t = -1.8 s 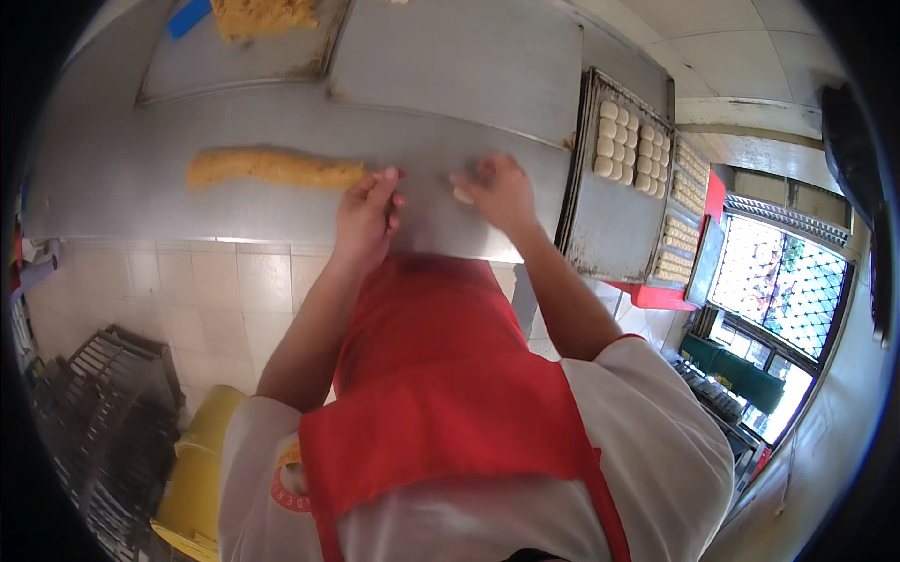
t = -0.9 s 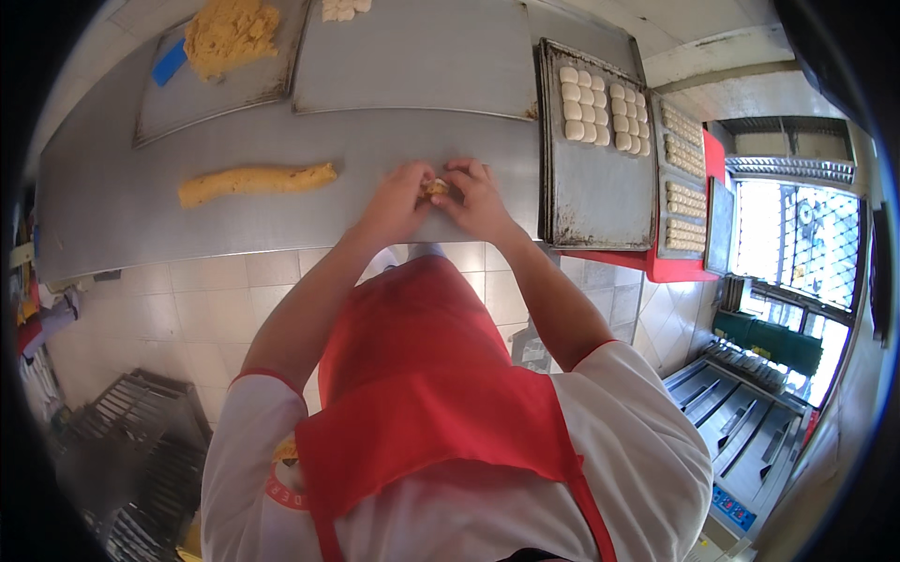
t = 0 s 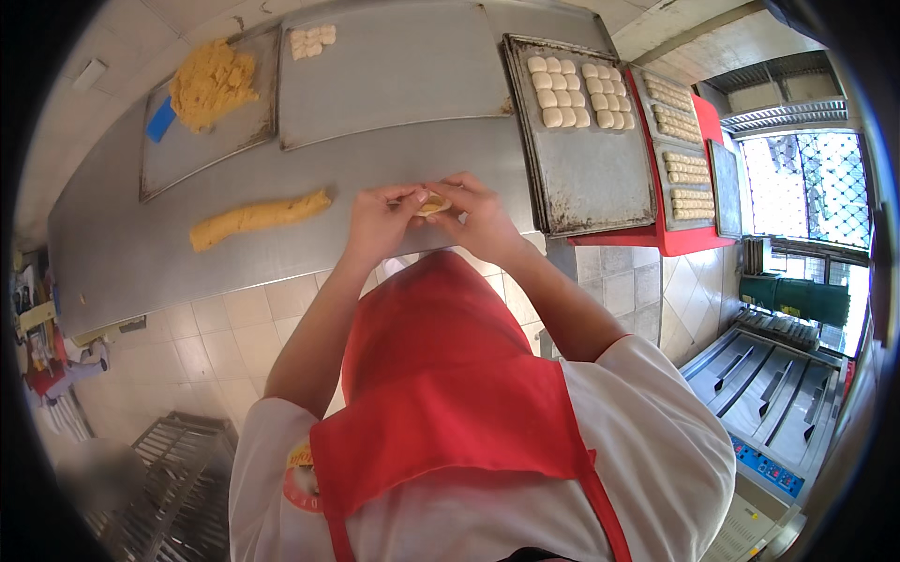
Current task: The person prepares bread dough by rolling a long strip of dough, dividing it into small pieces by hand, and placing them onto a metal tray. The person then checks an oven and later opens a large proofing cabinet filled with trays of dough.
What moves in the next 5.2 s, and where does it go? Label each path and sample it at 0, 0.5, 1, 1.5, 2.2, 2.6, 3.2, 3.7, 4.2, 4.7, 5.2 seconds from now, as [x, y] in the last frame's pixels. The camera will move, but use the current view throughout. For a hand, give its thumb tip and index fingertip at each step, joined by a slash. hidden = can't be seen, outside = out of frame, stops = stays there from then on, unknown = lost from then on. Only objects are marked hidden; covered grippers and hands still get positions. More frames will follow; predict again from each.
small white dough piece: [432, 205] [429, 195] [434, 197] [438, 198] [549, 144] [553, 137] stops
small white dough piece: hidden hidden hidden hidden hidden hidden hidden hidden [319, 51] [388, 196] [388, 201]
small yellow filling lump: hidden hidden hidden hidden hidden hidden hidden hidden [297, 158] [319, 217] [308, 260]
left hand: [423, 195]/[424, 187] [415, 212]/[418, 174] [389, 200]/[388, 168] [429, 196]/[419, 175] [543, 159]/[531, 133] [529, 154]/[518, 126] [330, 212]/[320, 189] [323, 209]/[314, 186] [284, 149]/[297, 142] [284, 199]/[320, 198] [292, 252]/[310, 257]
right hand: [437, 213]/[427, 191] [433, 202]/[426, 179] [419, 179]/[415, 167] [442, 203]/[443, 183] [555, 143]/[560, 137] [556, 145]/[566, 129] [352, 204]/[351, 184] [330, 184]/[336, 173] [322, 54]/[321, 45] [383, 193]/[386, 180] [320, 219]/[317, 211]

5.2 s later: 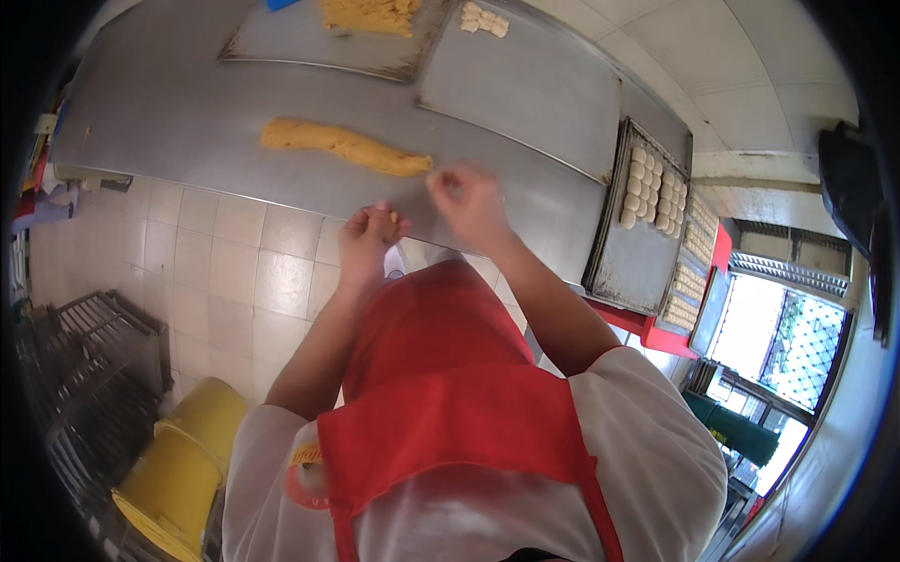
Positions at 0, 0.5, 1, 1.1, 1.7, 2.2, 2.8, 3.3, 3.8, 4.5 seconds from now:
small white dough piece: [487, 204] [484, 208] [486, 208] [489, 209] [481, 212] [483, 228] [482, 212] [485, 207] [487, 217] [631, 229]
small yellow filling lump: [392, 218] [443, 208] [487, 200] [490, 205] [481, 218] [483, 231] hidden hidden hidden hidden
left hand: [382, 202]/[395, 216] [424, 194]/[431, 200] [471, 208]/[484, 176] [471, 212]/[490, 185] [475, 224]/[481, 202] [482, 219]/[480, 207] [462, 213]/[482, 192] [444, 200]/[458, 175] [474, 208]/[475, 190] [617, 237]/[624, 221]
right hand: [430, 188]/[428, 177] [489, 159]/[487, 136] [490, 212]/[495, 196] [490, 216]/[500, 197] [486, 225]/[489, 208] [489, 239]/[493, 214] [479, 216]/[485, 194] [491, 196]/[494, 180] [490, 220]/[493, 202] [633, 231]/[633, 229]

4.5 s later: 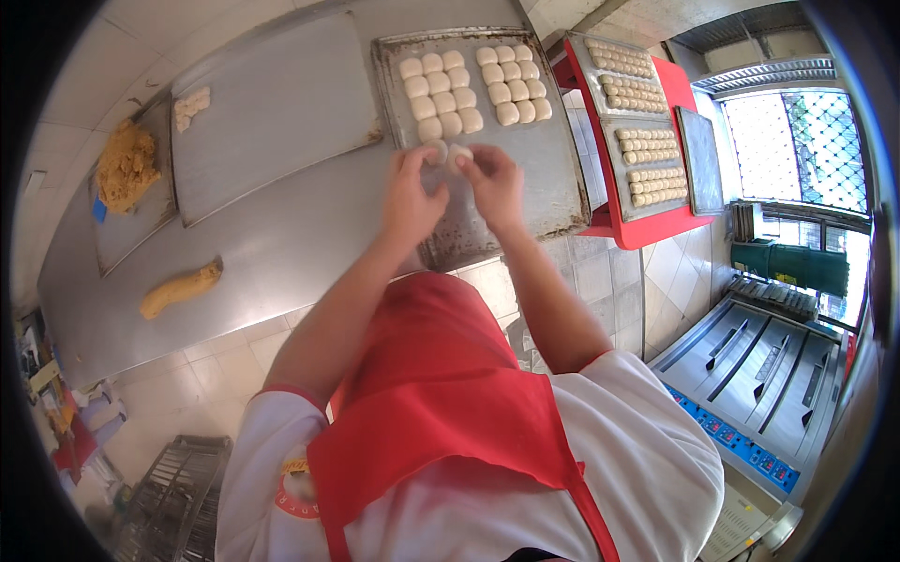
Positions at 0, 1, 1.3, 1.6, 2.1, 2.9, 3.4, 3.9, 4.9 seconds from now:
small white dough piece: hidden hidden hidden hidden hidden [220, 284] [226, 292] [239, 295] [225, 307]
small yellow filling lump: hidden hidden hidden [222, 266] [195, 226] [244, 244] [278, 257] [278, 278] [267, 275]
left hand: [439, 183]/[431, 160] [219, 280]/[207, 260] [222, 283]/[209, 268] [223, 283]/[208, 265] [201, 222]/[197, 212] [216, 273]/[236, 283] [263, 263]/[257, 239] [279, 282]/[268, 256] [266, 280]/[268, 258]
right hand: [454, 162]/[463, 154] [291, 221]/[292, 201] [212, 268]/[220, 247] [215, 270]/[222, 255] [203, 148]/[203, 134] [262, 226]/[260, 208] [283, 257]/[276, 248] [287, 276]/[286, 260] [276, 283]/[269, 262]

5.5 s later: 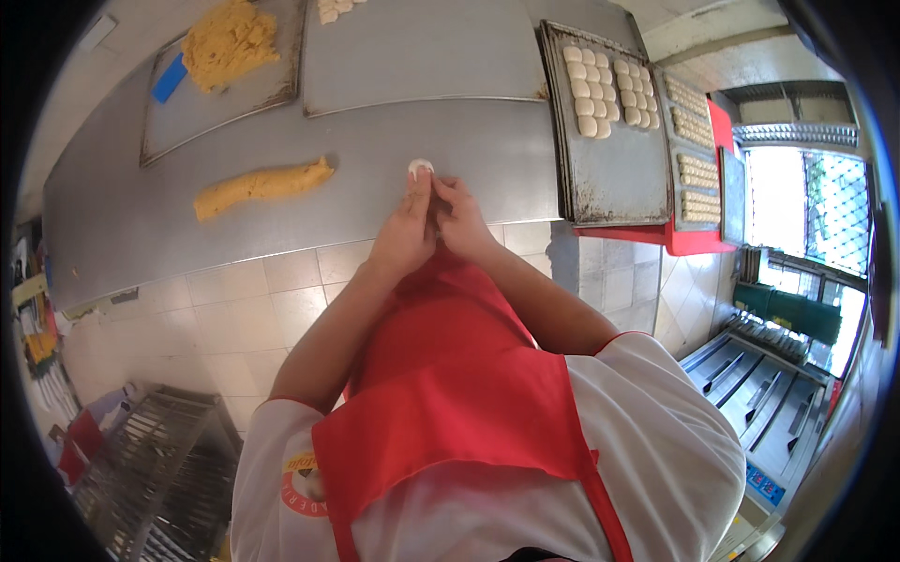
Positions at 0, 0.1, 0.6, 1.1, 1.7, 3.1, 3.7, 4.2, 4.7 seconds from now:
small white dough piece: [420, 170] [423, 171] [426, 187] [483, 184] [607, 134] [615, 131] stops
small white dough piece: hidden hidden hidden hidden hidden hidden hidden [380, 83] [417, 177]
small yellow filling lump: hidden hidden hidden hidden hidden [327, 166] [319, 145] [307, 163] [346, 202]
left hand: [425, 214]/[425, 170] [407, 197]/[406, 158] [397, 172]/[388, 154] [475, 189]/[466, 175] [586, 158]/[598, 142] [322, 189]/[310, 166] [329, 146]/[312, 127] [294, 150]/[311, 141] [331, 187]/[353, 182]
right hand: [435, 207]/[427, 175] [445, 197]/[430, 170] [418, 174]/[422, 152] [483, 195]/[493, 168] [606, 132]/[610, 130] [318, 174]/[327, 156] [336, 92]/[332, 79] [380, 77]/[383, 68] [387, 141]/[386, 120]

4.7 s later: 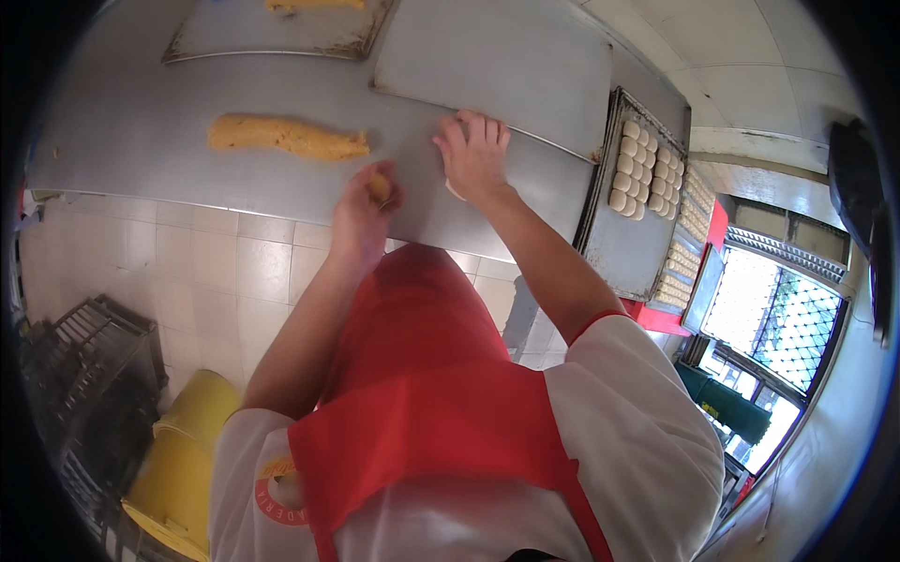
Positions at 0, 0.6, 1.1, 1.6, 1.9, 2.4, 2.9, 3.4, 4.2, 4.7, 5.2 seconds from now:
small white dough piece: [456, 188] [460, 179] [458, 191] [453, 194] [465, 205] [457, 188] [460, 193] [463, 197] [644, 214] stops
small yellow filling lump: [378, 188] [459, 176] [458, 196] [463, 201] [465, 204] hidden hidden hidden hidden hidden hidden
left hand: [368, 167]/[391, 169] [443, 169]/[436, 133] [454, 204]/[455, 172] [451, 190]/[453, 178] [455, 194]/[453, 178] [440, 193]/[455, 168] [421, 173]/[426, 139] [453, 191]/[452, 166] [633, 229]/[633, 198] [628, 233]/[628, 194] [375, 176]/[360, 124]
right hand: [439, 140]/[448, 120] [467, 189]/[470, 172] [457, 201]/[462, 181] [464, 208]/[461, 190] [471, 218]/[471, 194] [457, 192]/[463, 171] [453, 167]/[455, 138] [467, 202]/[472, 179] [647, 216]/[647, 213] [640, 219]/[659, 205] [617, 203]/[637, 179]

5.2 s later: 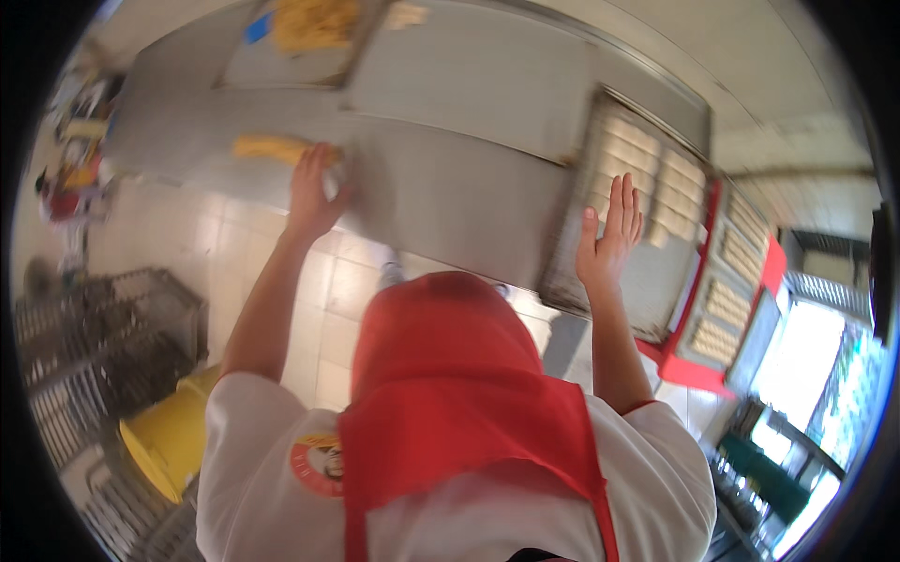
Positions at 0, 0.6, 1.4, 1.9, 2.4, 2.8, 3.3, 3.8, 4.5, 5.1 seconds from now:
small white dough piece: hidden hidden [403, 26] [415, 198] [410, 200] [420, 213] [427, 193] [441, 192] [427, 189] [432, 211]
small yellow filling lump: hidden [338, 158] [379, 93] [353, 172] [415, 186] [417, 209] [426, 197] [439, 194] hidden hidden
left hand: [348, 186]/[331, 142] [332, 170]/[328, 150] [382, 107]/[373, 79] [351, 140]/[363, 148] [386, 172]/[402, 158] [408, 223]/[418, 192] [421, 203]/[424, 180] [427, 186]/[438, 174] [420, 233]/[419, 189] [385, 168]/[388, 148]
right hand: [585, 208]/[611, 179] [329, 156]/[342, 148] [407, 32]/[411, 25] [422, 177]/[439, 161] [408, 198]/[412, 178] [421, 215]/[429, 196] [431, 204]/[432, 183] [434, 202]/[433, 175] [424, 223]/[429, 191] [411, 161]/[419, 143]

